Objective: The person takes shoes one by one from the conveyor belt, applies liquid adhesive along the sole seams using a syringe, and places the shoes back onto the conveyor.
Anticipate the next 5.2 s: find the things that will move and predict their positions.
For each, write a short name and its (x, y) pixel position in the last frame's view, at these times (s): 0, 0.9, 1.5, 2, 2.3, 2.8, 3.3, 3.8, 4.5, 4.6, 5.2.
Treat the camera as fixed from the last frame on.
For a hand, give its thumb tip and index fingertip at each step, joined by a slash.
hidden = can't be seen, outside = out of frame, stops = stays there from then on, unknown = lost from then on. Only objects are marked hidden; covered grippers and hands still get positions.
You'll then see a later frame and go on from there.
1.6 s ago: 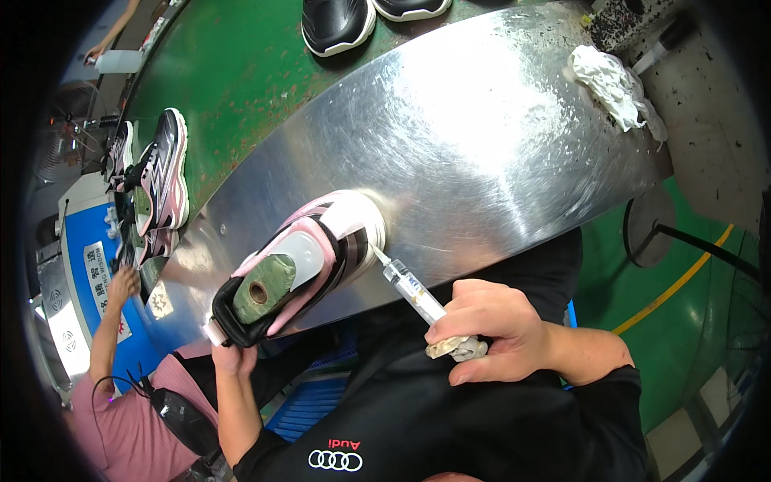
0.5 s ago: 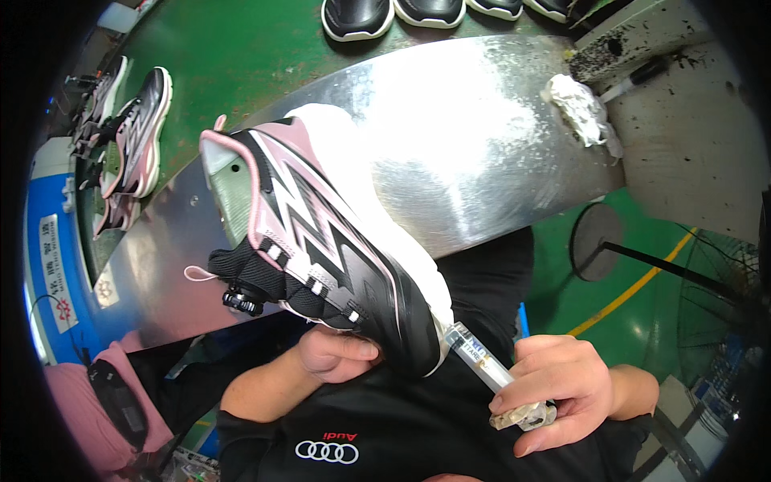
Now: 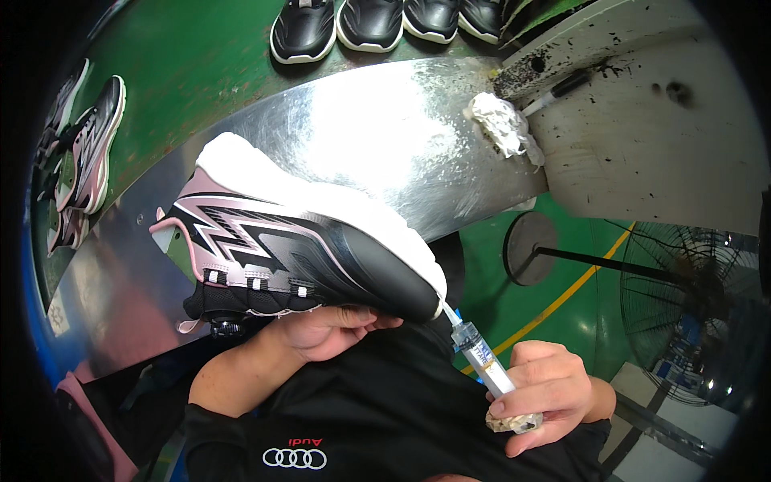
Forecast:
glue syringe: (487, 365) (461, 330) (491, 292) (436, 206) (414, 229) (304, 155) (272, 157) (260, 162) (248, 166) (252, 164) (257, 171)
black and pink sneaker: (301, 241) (306, 201) (237, 267) (184, 249) (213, 242) (193, 249) (198, 254) (196, 258) (188, 262) (191, 260) (189, 267)
left hand: (362, 316)/(386, 291) (382, 264)/(414, 232) (313, 354)/(341, 300) (97, 225)/(120, 192) (124, 186)/(143, 181) (119, 193)/(124, 208) (112, 197)/(131, 184) stops
right hand: (499, 452)/(491, 412) (436, 368)/(441, 365) (447, 363)/(465, 336) (438, 262)/(436, 212) (416, 301)/(410, 242) (297, 254)/(304, 142) (271, 248)/(273, 139) (265, 250)/(261, 145) (258, 253)/(250, 151) (260, 252)/(255, 148) (269, 256)/(258, 157)

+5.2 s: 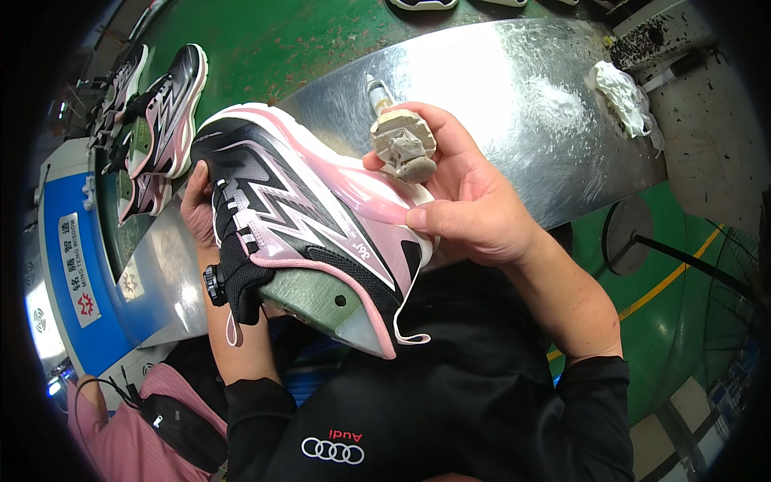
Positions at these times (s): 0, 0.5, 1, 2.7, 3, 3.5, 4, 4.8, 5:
glue syringe: (392, 123) (393, 121) (390, 120) (550, 116) (545, 123) (544, 126) (516, 130) (578, 194) (583, 197)
black and pink sneaker: (313, 227) (314, 222) (316, 216) (324, 3) outside stops
black and pink sneaker: (166, 114) (166, 114) (166, 114) (166, 114) (166, 114) (187, 97) (214, 165) (279, 170) (293, 187)
left hand: (198, 163)/(221, 140) (201, 159)/(228, 133) (204, 159)/(232, 134) (276, 95)/(312, 80) (239, 144)/(245, 137) (185, 129)/(159, 125) (184, 216)/(174, 193) (205, 113)/(216, 112) (209, 106)/(219, 82)
right hand: (407, 218)/(389, 110) (410, 216)/(389, 110) (401, 209)/(379, 105) (529, 200)/(544, 129) (525, 201)/(540, 137) (513, 196)/(533, 148) (481, 195)/(503, 143) (564, 239)/(566, 191) (582, 262)/(579, 191)

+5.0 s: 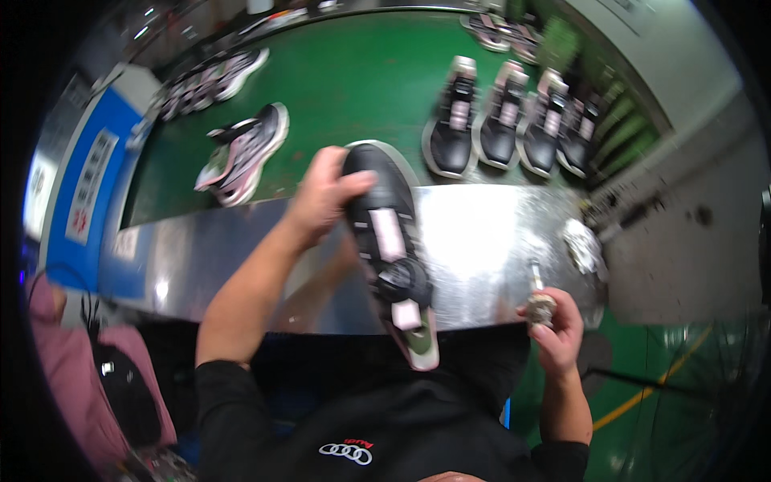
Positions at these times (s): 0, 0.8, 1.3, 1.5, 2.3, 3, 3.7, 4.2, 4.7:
glue syringe: (538, 295) (450, 272) (414, 272) (405, 270) (419, 274) (429, 291) (439, 337) (442, 341) (442, 344)
black and pink sneaker: (389, 247) (364, 278) (364, 289) (362, 286) (346, 276) (335, 253) (343, 251) (349, 256) (349, 263)
left hand: (370, 177)/(361, 158) (337, 268)/(347, 203) (345, 295)/(353, 218) (344, 294)/(350, 216) (322, 268)/(333, 198) (289, 221)/(321, 178) (268, 199)/(307, 179) (277, 186)/(308, 177) (276, 182)/(305, 176)
right hand: (533, 329)/(537, 293) (591, 377)/(482, 286) (544, 342)/(447, 294) (532, 343)/(442, 292) (509, 356)/(446, 298) (478, 362)/(445, 317) (478, 398)/(453, 362) (475, 404)/(455, 368) (467, 402)/(452, 370)

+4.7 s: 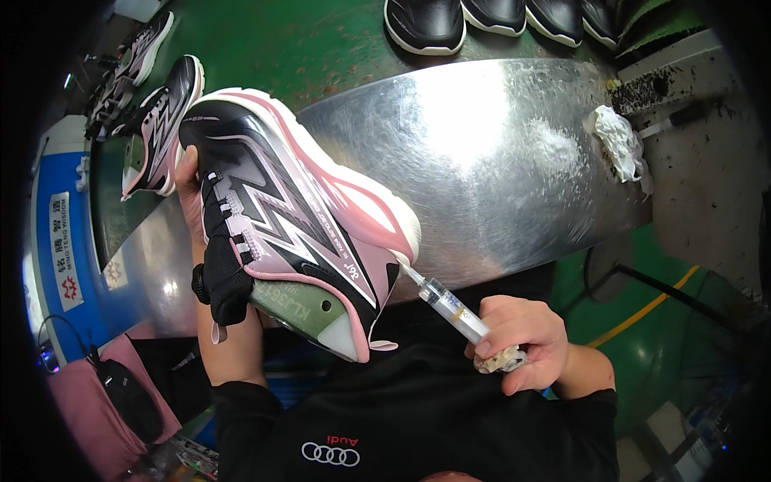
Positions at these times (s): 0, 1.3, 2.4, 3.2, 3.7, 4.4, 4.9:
glue syringe: (458, 315) (416, 301) (520, 419) (535, 385) (527, 367) (548, 246) (510, 198)
black and pink sneaker: (299, 223) (311, 274) (337, 330) (384, 316) (375, 302) (225, 402) outside
left hand: (184, 150)/(218, 122) (263, 364)/(267, 309) (409, 356)/(446, 323) (458, 310)/(470, 277) (464, 299)/(501, 254) (338, 394)/(373, 323) (321, 98)/(341, 86)
right hand: (499, 397)/(475, 353) (432, 379)/(423, 341) outside/(514, 465) (496, 446)/(510, 429) (494, 404)/(503, 399) (513, 296)/(534, 261) (486, 256)/(496, 215)

